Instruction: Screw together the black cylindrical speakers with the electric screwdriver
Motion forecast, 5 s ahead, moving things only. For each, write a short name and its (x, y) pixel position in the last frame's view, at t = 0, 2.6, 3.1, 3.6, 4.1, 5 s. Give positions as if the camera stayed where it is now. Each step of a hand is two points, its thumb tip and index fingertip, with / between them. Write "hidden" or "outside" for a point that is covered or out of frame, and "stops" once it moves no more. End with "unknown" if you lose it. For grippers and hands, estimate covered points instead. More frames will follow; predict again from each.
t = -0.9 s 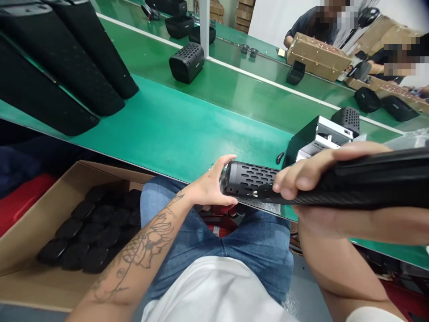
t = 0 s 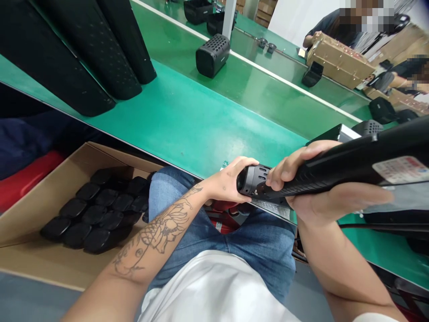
black electric screwdriver: (352, 164) (379, 181) outside outside outside (426, 212)
black perforated cylindrical speaker: (260, 182) (294, 91) stops
black perforated cylindrical speaker: (212, 55) hidden (297, 179) (296, 181) stops
right hand: (393, 189)/(305, 158) (389, 187)/(351, 167) outside/(403, 154) outside outside/(427, 194) outside/(395, 204)

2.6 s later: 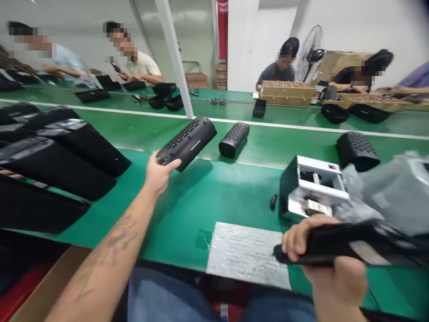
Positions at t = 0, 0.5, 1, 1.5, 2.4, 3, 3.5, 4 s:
black electric screwdriver: (342, 243) (404, 207) outside outside outside (396, 260) (389, 214) hidden
black perforated cylindrical speaker: hidden (247, 268) (243, 275) (238, 278) (239, 276) (240, 275) (239, 276) (229, 288)
right hand: (353, 257)/(311, 224) (420, 210)/(361, 188) unknown

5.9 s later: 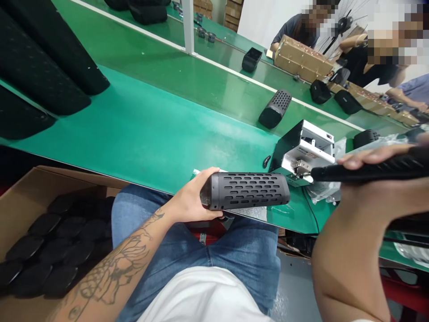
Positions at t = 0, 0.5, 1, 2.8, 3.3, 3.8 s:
black electric screwdriver: (375, 169) (363, 181) hidden hidden (389, 163) (400, 235)
black perforated cylindrical speaker: (246, 191) (246, 191) (237, 192) (240, 195) (248, 202) (241, 183)
left hand: (220, 214)/(220, 171) (218, 213)/(219, 171) (222, 214)/(221, 170) (232, 267)/(217, 225) (241, 209)/(273, 195) (233, 198)/(234, 170)

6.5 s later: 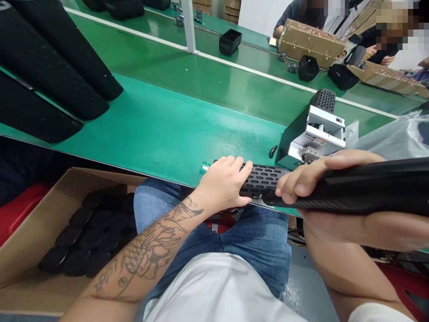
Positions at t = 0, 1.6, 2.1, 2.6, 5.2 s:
black electric screwdriver: hidden (371, 134) (340, 146) (255, 179) hidden
black perforated cylindrical speaker: (251, 181) (254, 179) (251, 179) (227, 182) (251, 66)
left hand: (247, 198)/(249, 164) (251, 196)/(249, 164) (226, 203)/(235, 158) (228, 203)/(226, 162) (229, 103)/(225, 109)

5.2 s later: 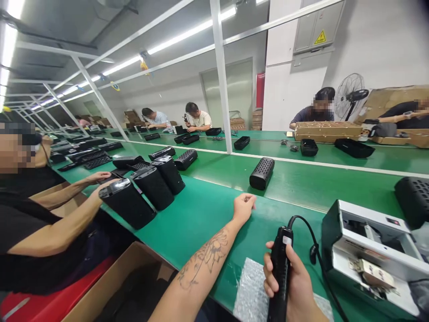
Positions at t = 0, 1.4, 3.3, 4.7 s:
left hand: (256, 194)/(253, 197) (250, 214)/(262, 217) (256, 229)/(251, 226) (253, 228)/(248, 225)

